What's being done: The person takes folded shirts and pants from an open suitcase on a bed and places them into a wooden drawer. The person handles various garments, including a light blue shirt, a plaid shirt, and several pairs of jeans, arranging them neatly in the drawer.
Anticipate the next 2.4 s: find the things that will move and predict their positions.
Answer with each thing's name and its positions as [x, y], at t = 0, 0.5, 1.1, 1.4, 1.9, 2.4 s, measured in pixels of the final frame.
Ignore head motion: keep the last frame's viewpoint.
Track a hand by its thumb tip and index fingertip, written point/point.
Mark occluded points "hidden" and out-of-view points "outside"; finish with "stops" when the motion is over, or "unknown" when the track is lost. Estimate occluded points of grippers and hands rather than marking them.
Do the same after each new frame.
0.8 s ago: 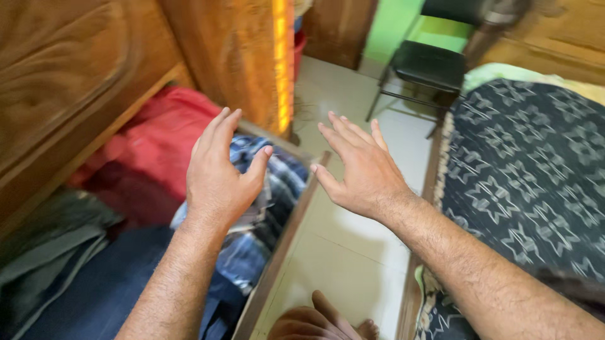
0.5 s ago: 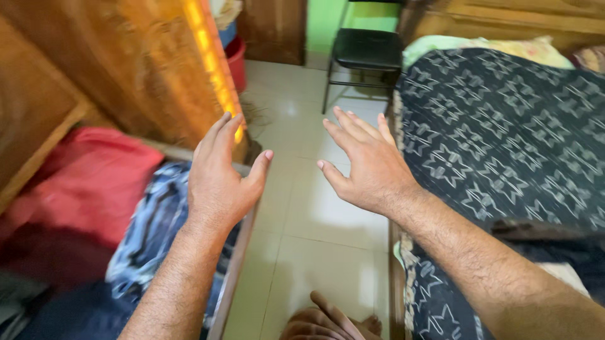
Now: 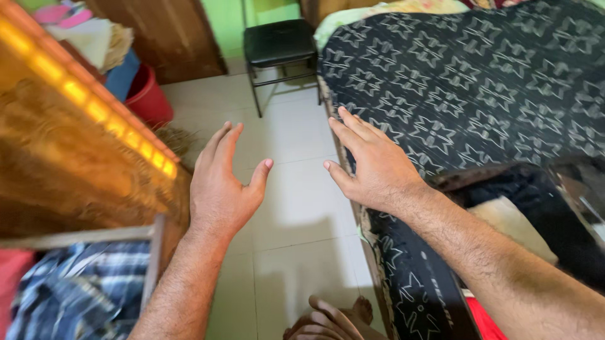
left hand: [267, 164]/[237, 124] [396, 149]/[384, 110] [511, 170]/[515, 134] [525, 194]/[537, 165] [491, 237]/[507, 222] [472, 247]/[481, 235]
right hand: [329, 164]/[334, 118] [446, 161]/[464, 122] [540, 187]/[579, 161] [543, 207]/[582, 193] [495, 242]/[521, 246] [479, 259]/[497, 272]

